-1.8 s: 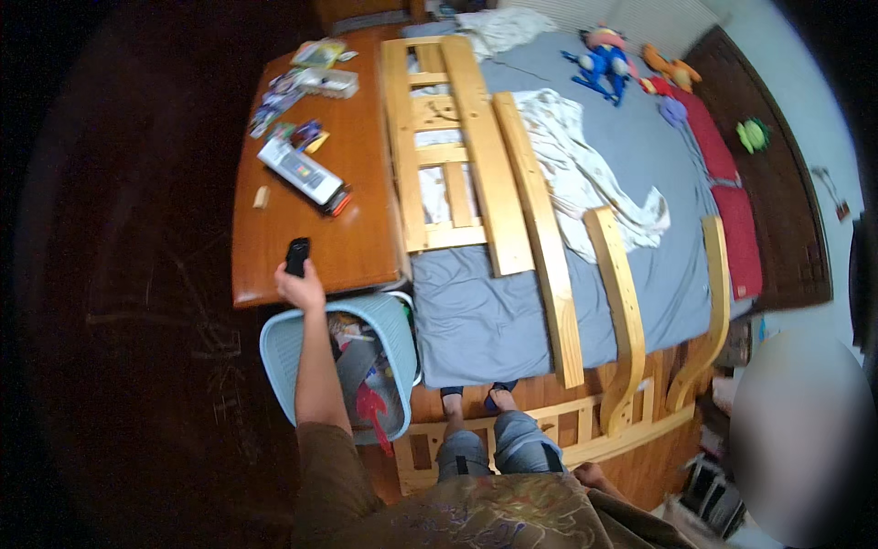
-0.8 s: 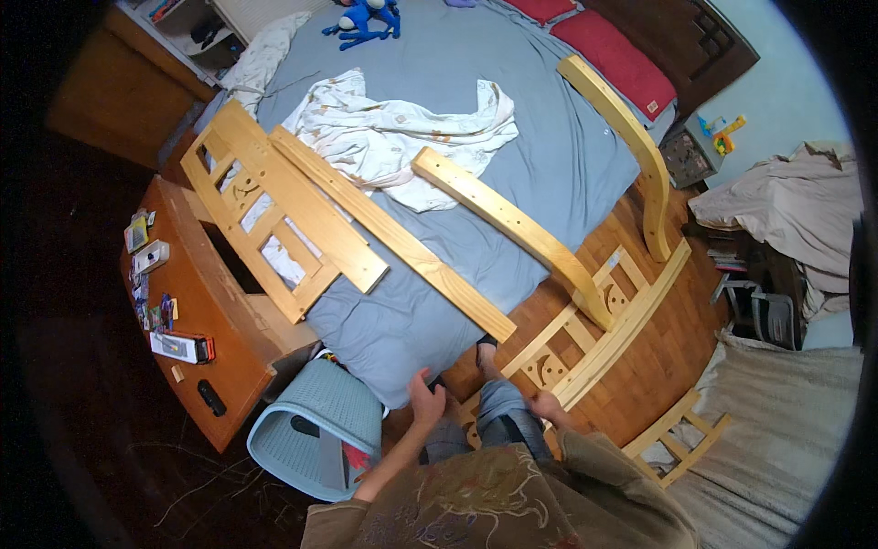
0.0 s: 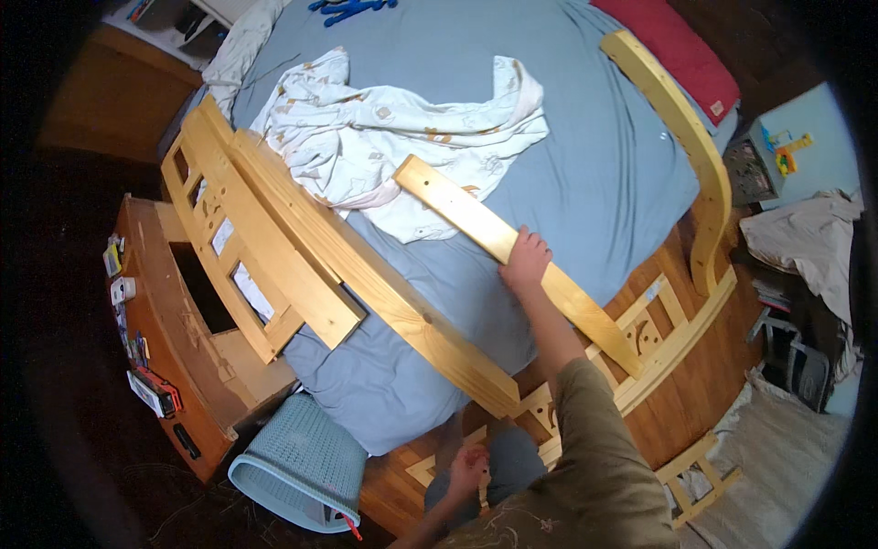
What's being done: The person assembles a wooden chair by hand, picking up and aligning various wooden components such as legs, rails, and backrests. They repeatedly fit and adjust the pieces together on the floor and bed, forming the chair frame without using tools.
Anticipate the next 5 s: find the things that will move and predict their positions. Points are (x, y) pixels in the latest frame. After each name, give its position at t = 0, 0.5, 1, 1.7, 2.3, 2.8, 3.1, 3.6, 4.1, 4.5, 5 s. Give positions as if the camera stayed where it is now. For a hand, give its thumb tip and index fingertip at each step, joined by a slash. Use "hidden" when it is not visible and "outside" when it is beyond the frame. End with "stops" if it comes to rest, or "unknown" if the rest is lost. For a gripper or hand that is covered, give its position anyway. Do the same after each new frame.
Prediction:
curved wooden leg post: (528, 264) (594, 260) (736, 395) (782, 487) (778, 523) (770, 533) (777, 523) hidden hidden (798, 492) (786, 514)
left hand: (482, 456)/(480, 447) (432, 406)/(433, 397) (746, 412)/(822, 320) unknown
right hand: (511, 263)/(525, 237) (609, 306)/(629, 273) (697, 432)/(729, 394) unknown

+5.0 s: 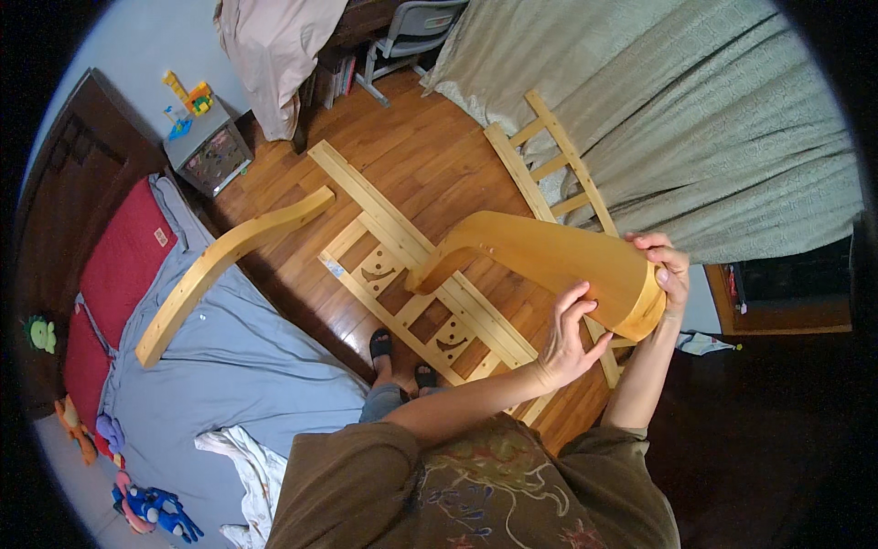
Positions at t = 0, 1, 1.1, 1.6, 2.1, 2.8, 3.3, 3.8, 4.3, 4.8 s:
curved wooden leg post: (528, 251) (569, 250) (557, 235) (540, 235) (542, 239) (572, 263) (581, 261) (567, 239) (552, 237) (554, 244)
left hand: (606, 333)/(592, 301) (584, 263)/(559, 219) (568, 249)/(539, 208) (546, 234)/(510, 194) (543, 233)/(504, 192) (558, 240)/(537, 190) (571, 236)/(553, 188) (557, 219)/(535, 167) (543, 220)/(514, 165) (543, 230)/(514, 177)
right hand: (662, 276)/(651, 256) (626, 194)/(616, 176) (609, 180)/(595, 162) (580, 160)/(568, 141) (576, 155)/(566, 138) (606, 170)/(600, 154) (619, 173)/(613, 157) (599, 144)/(591, 130) (577, 135)/(567, 119) (579, 146)/(570, 130)

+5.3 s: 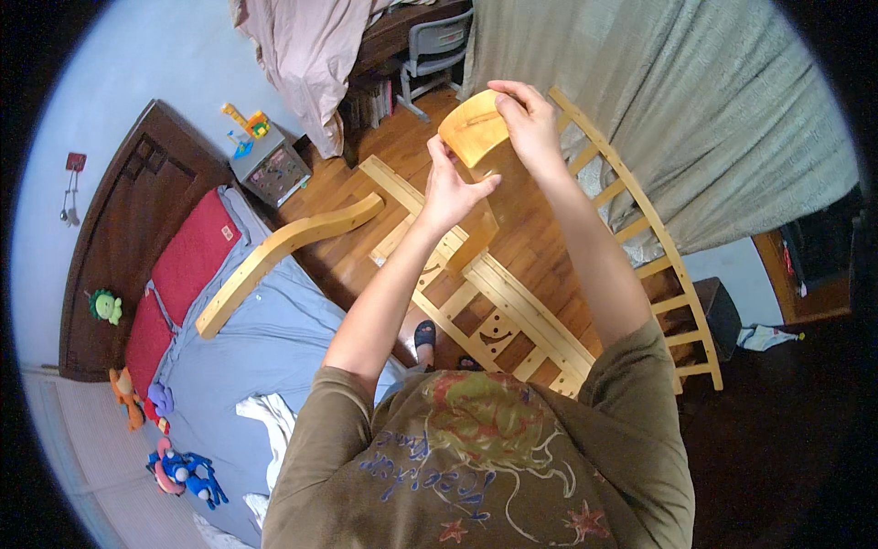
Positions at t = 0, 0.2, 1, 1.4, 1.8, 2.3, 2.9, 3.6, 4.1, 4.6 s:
curved wooden leg post: (488, 185) (493, 193) (521, 191) (526, 180) (503, 176) (468, 164) (429, 152) (435, 165) (429, 173) (426, 200)
left hand: (498, 177)/(455, 137) (503, 177)/(455, 137) (515, 172)/(478, 128) (518, 172)/(482, 123) (506, 179)/(471, 135) (476, 173)/(450, 130) (437, 164)/(417, 126) (439, 191)/(420, 141) (436, 200)/(407, 152) (385, 212)/(370, 165)
right hand: (501, 99)/(494, 89) (503, 102)/(498, 91) (522, 89)/(513, 80) (532, 90)/(524, 81) (518, 97)/(514, 86) (488, 112)/(498, 93) (422, 118)/(456, 85) (444, 160)/(468, 119) (441, 167)/(457, 121) (458, 225)/(454, 196)

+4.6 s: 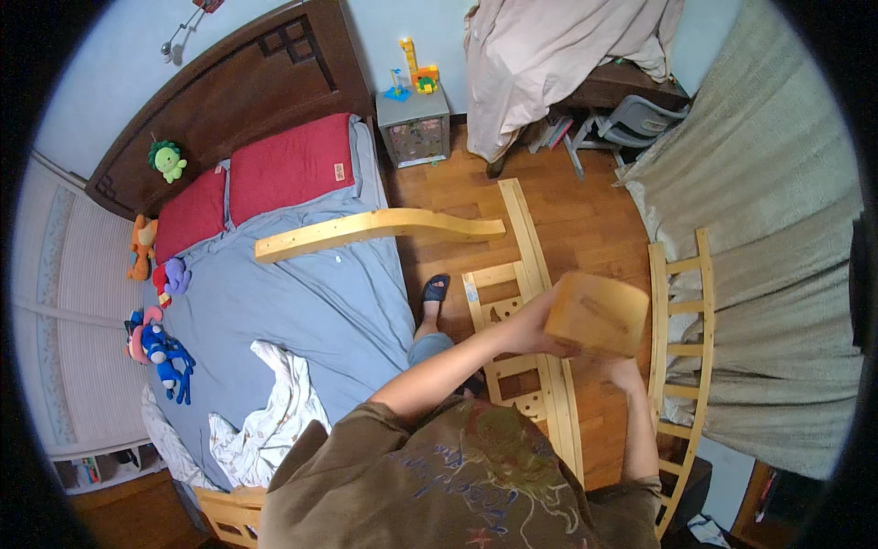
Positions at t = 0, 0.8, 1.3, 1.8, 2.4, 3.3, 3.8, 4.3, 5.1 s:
curved wooden leg post: (593, 336) (464, 165) (383, 141) (351, 159) (348, 199) (357, 204) (400, 190) stops
curved wooden leg post: (370, 224) (370, 224) (370, 224) (370, 224) (370, 224) (338, 246) (343, 246) (348, 231) (498, 112)
left hand: (574, 356)/(587, 293) (383, 140)/(390, 120) (315, 146)/(315, 131) (285, 172)/(285, 158) (343, 276)/(343, 281) (327, 238)/(332, 251) (330, 240)/(333, 254) (328, 236)/(332, 236) (496, 118)/(486, 104)
right hand: (593, 360)/(604, 330) (494, 178)/(495, 142) (404, 128)/(397, 108) (364, 156)/(360, 138) (344, 199)/(337, 181) (353, 208)/(342, 183) (362, 247)/(352, 226) (389, 216)/(379, 197) (489, 91)/(487, 55)

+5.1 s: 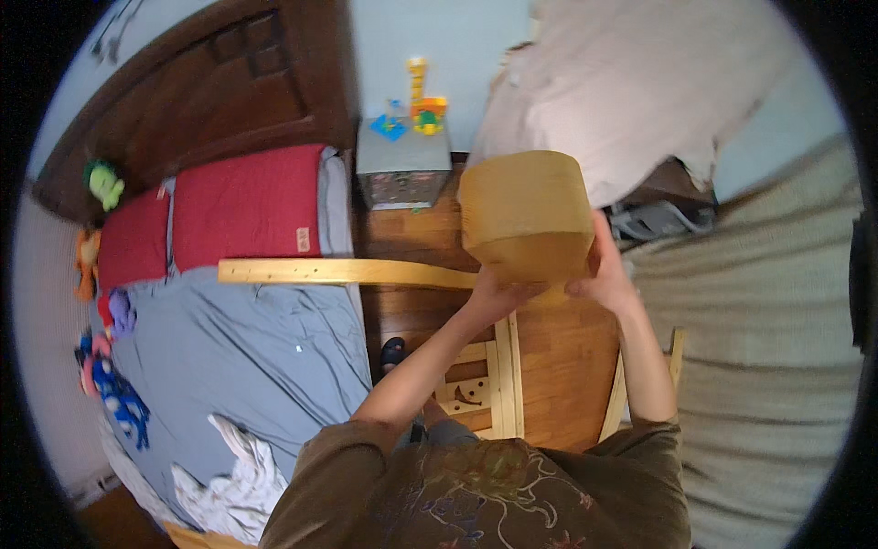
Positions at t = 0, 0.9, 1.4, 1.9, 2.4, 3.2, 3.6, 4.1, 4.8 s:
curved wooden leg post: (542, 261) (612, 282) (636, 313) (620, 305) (626, 303) (549, 265) (541, 266) (594, 277) (619, 300)
left hand: (543, 289)/(534, 258) (675, 306)/(690, 234) (670, 360)/(692, 303) (631, 380)/(655, 327) (671, 341)/(669, 281) (585, 266)/(597, 224) (566, 271)/(574, 223) (671, 314)/(676, 260) (693, 321)/(693, 269)
right hand: (558, 285)/(572, 206) (731, 313)/(694, 224) (738, 305)/(721, 272) (741, 319)/(722, 293) (728, 297)/(718, 276) (610, 325)/(604, 310) (623, 320)/(632, 300) (614, 345)/(609, 338) (578, 375)/(576, 368)

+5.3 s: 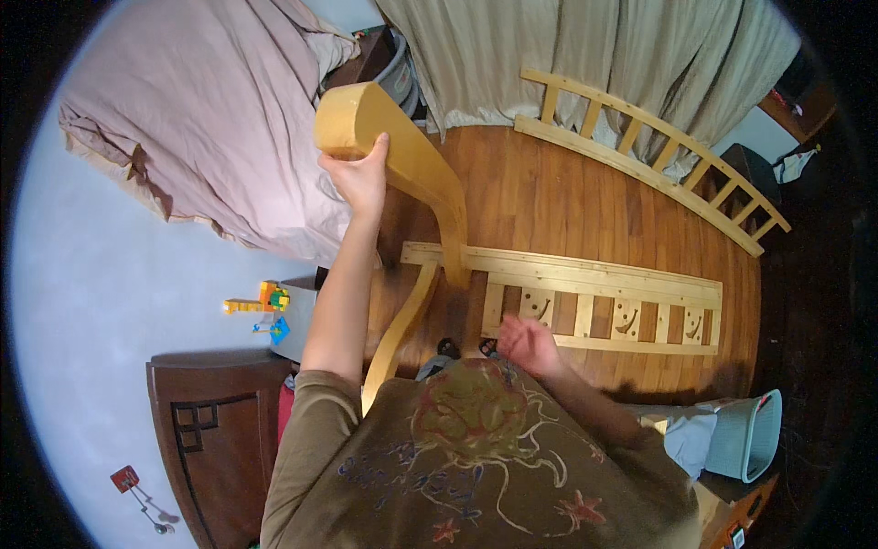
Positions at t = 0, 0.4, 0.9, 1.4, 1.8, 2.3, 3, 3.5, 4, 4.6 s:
curved wooden leg post: (418, 172) (427, 170) (422, 167) (436, 160) (435, 179) (426, 194) (381, 272) (381, 395) (406, 432) (426, 413)
left hand: (384, 136)/(333, 143) (385, 136)/(337, 140) (380, 136)/(330, 142) (363, 156)/(323, 155) (355, 159)/(325, 156) (337, 191)/(307, 194) (322, 340)/(299, 335) (368, 498)/(344, 488) (390, 531)/(385, 519) (403, 510)/(407, 500)
right hand: (520, 314)/(507, 316) (532, 325)/(515, 337) (537, 325)/(536, 336) (551, 356)/(555, 360) (547, 344)/(549, 348) (546, 349)/(549, 350) (420, 259)/(414, 202) (404, 381)/(368, 374) (402, 447)/(391, 447) (411, 442)/(406, 439)

